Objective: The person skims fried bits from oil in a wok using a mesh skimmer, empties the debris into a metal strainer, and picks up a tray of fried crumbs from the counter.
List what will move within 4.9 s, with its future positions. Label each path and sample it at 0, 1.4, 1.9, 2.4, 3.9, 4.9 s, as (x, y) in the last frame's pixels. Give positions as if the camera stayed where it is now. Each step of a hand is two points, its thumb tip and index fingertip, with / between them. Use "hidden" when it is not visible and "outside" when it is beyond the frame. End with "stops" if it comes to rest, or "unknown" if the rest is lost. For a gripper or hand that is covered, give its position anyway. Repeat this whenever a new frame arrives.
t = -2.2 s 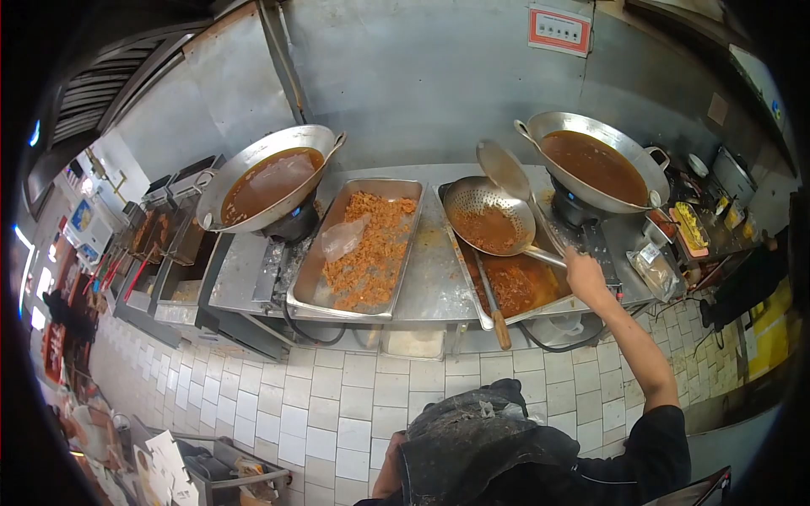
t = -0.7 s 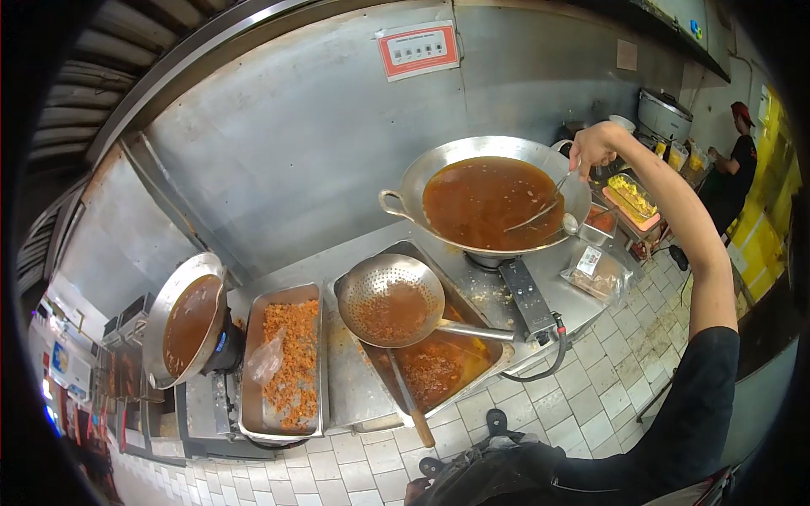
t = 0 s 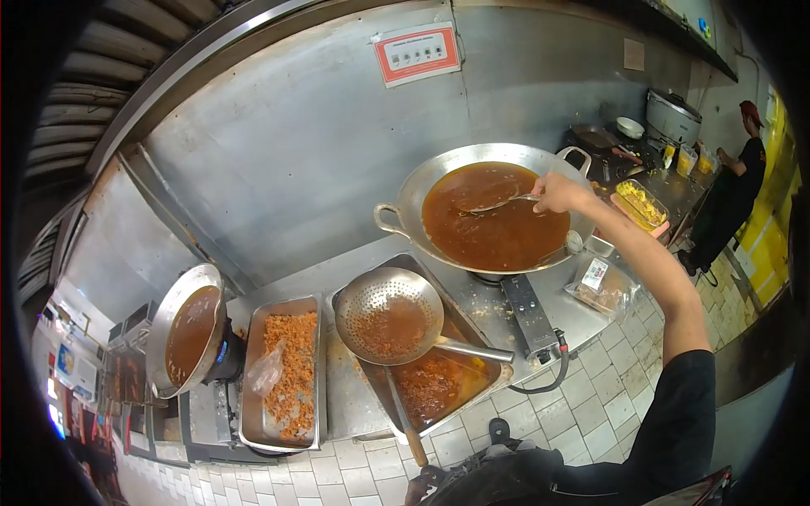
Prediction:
fine mesh skimmer: (481, 205) (488, 197) (360, 165) (161, 346) (140, 380) (137, 343)
left hand: (436, 479)/(434, 478) (426, 491)/(426, 489) outside/(389, 505) outside outside outside
right hand: (538, 210)/(541, 196) (551, 218)/(547, 226) (482, 287)/(474, 305) (229, 371)/(249, 379) (128, 355)/(131, 351) (156, 364)/(163, 361)

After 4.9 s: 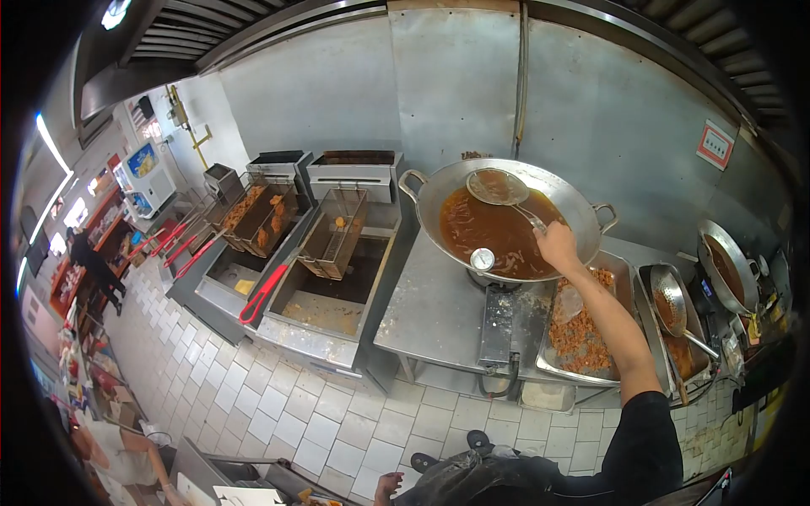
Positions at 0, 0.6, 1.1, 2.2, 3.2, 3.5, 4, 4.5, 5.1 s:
fine mesh skimmer: (497, 187) (522, 148) (512, 135) (606, 150) (682, 290) (677, 296) (675, 311) stops
left hand: (399, 477)/(404, 473) (392, 469)/(397, 466) (422, 468)/(425, 466) (475, 492)/(479, 488) (496, 492)/(499, 482) (491, 493)/(495, 485) (495, 483)/(496, 479) (530, 443)/(525, 447) (605, 376)/(597, 375)
right hand: (539, 232)/(552, 235) (554, 236)/(554, 239) (601, 247)/(594, 254) (717, 287)/(710, 295) (710, 353)/(709, 355) (705, 354)/(701, 360) (666, 402)/(656, 408) (592, 468)/(589, 465) (590, 443)/(587, 444)

